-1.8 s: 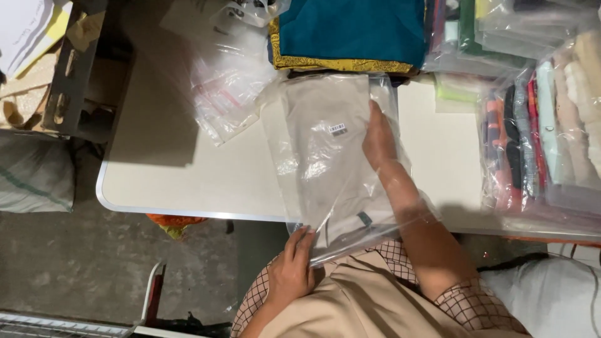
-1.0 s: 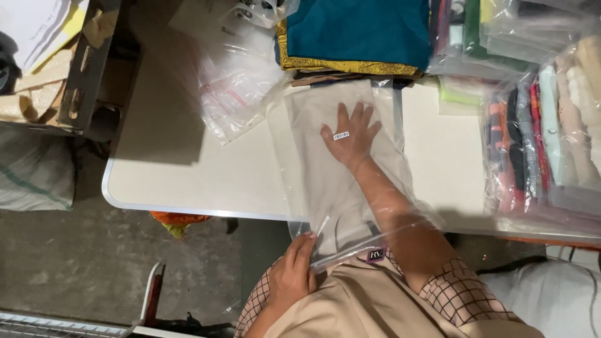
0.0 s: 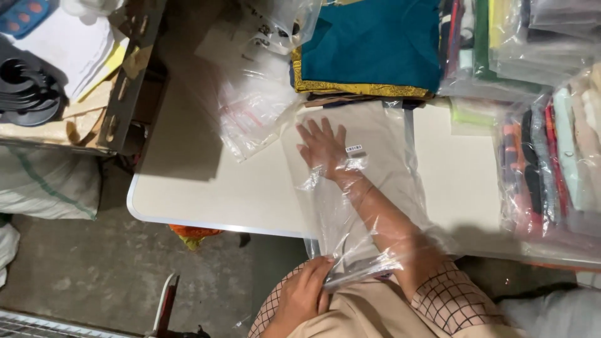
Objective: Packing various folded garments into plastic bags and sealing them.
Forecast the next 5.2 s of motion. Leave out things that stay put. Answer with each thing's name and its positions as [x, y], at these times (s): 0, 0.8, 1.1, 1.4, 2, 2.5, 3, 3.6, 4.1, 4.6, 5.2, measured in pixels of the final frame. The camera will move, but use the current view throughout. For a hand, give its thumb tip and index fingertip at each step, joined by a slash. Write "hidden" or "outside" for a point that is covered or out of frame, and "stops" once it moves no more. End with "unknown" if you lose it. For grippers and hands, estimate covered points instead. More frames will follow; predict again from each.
clear plastic bag with barcode sticker: [362, 190] [358, 173] [357, 167] [355, 188] [355, 182] [353, 187] [357, 180] [353, 157] stops
folded beige shirt with purple tag: [361, 183] [356, 169] [357, 164] [354, 185] [355, 179] [353, 187] [357, 180] [354, 152] stops
left hand: [323, 285]/[329, 260] [312, 270]/[318, 245] [312, 260]/[312, 245] [336, 182]/[330, 157] [334, 141]/[321, 118] [323, 129]/[319, 124] [322, 110]/[319, 104] [331, 140]/[329, 113] [344, 240]/[339, 206] [345, 221]/[345, 215] [341, 222]/[341, 220]
right hand: [303, 148]/[305, 125] [417, 271]/[412, 253] [437, 248]/[428, 240] [366, 166]/[373, 146] [351, 135]/[355, 117] [374, 133]/[388, 136] [376, 110]/[384, 104] [389, 135]/[404, 114] [409, 218]/[417, 212] [364, 245]/[376, 226] [395, 219]/[388, 207]

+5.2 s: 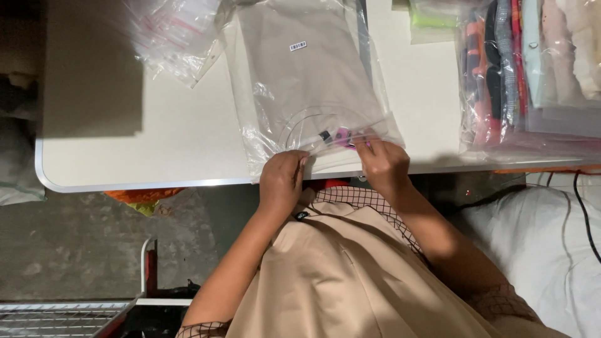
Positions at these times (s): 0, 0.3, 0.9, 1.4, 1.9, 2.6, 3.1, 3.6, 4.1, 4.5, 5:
left hand: [305, 160]/[304, 157] [305, 172]/[308, 164] [307, 177]/[310, 165] [298, 183]/[298, 164] [277, 164]/[281, 156] [381, 149]/[376, 143] [386, 145]/[380, 141] [387, 142]/[381, 140] [390, 142]/[383, 141] [376, 147]/[373, 143] [373, 153]/[369, 151]
right hand: [365, 146]/[355, 133] [347, 160]/[354, 123] [370, 153]/[372, 151] [389, 164]/[379, 148] [394, 154]/[391, 146] [394, 142]/[396, 140] [396, 140]/[398, 138] [393, 142]/[395, 139] [394, 141]/[397, 141] [395, 141]/[397, 139] [392, 147]/[385, 145]

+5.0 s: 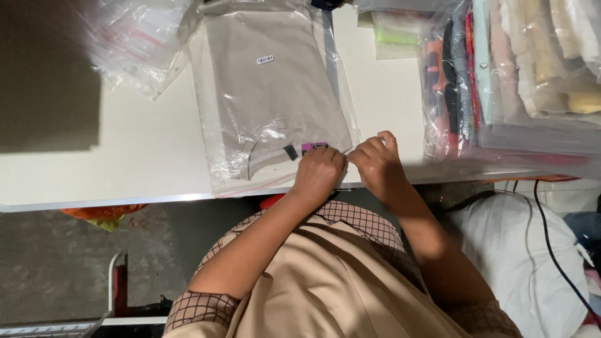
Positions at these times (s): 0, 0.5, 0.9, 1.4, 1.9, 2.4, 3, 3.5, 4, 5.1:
left hand: [342, 165]/[338, 162] [341, 164]/[339, 162] [341, 163]/[339, 163] [331, 166]/[330, 163] [331, 166]/[328, 165] [321, 169]/[318, 165] [321, 168]/[318, 166] [309, 171]/[306, 169] [311, 170]/[308, 169] [293, 176]/[291, 173]
right hand: [359, 159]/[352, 157] [356, 159]/[352, 159] [356, 160]/[352, 159] [356, 158]/[353, 157] [347, 161]/[342, 159] [348, 158]/[343, 157] [337, 162]/[330, 162] [324, 166]/[322, 159] [329, 164]/[320, 162] [319, 163]/[315, 163]

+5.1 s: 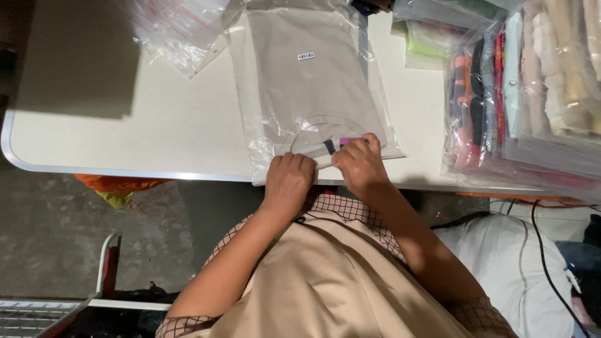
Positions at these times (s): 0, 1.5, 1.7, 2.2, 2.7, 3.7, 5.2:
left hand: [312, 172]/[310, 169] [304, 175]/[303, 173] [294, 175]/[292, 175] [294, 175]/[292, 176] [287, 179]/[284, 179] [279, 183]/[275, 181] [273, 191]/[274, 190]
right hand: [338, 163]/[335, 163] [321, 167]/[315, 169] [322, 166]/[318, 167] [310, 167]/[305, 171] [301, 176]/[297, 174] [292, 175]/[288, 176] [406, 162]/[403, 154]

